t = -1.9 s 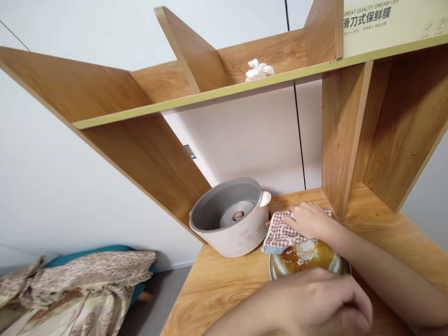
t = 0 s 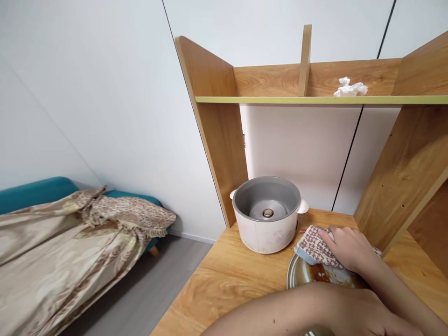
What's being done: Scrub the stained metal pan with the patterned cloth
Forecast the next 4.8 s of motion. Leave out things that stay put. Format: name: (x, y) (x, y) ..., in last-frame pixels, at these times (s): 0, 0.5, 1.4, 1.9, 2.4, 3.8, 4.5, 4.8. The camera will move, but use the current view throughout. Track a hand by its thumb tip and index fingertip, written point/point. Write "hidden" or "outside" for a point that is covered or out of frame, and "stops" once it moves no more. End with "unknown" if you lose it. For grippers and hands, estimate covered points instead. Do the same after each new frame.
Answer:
red and white patterned cloth: (319, 247) (320, 246) (321, 254) (326, 259) (322, 247) (319, 244) stops
right hand: (322, 229)/(331, 242) (322, 229)/(332, 242) (318, 235)/(326, 244) (326, 244)/(327, 239) (320, 231)/(330, 243) stops

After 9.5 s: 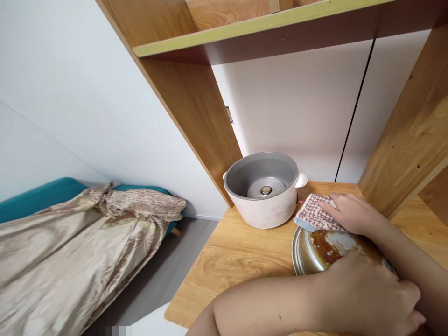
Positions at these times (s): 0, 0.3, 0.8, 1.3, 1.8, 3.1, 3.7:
left hand: (433, 326)/(398, 300) (431, 326)/(397, 299) (431, 325)/(397, 298) (429, 322)/(396, 298) (429, 322)/(394, 297) (427, 320)/(393, 296) (426, 318)/(394, 297)

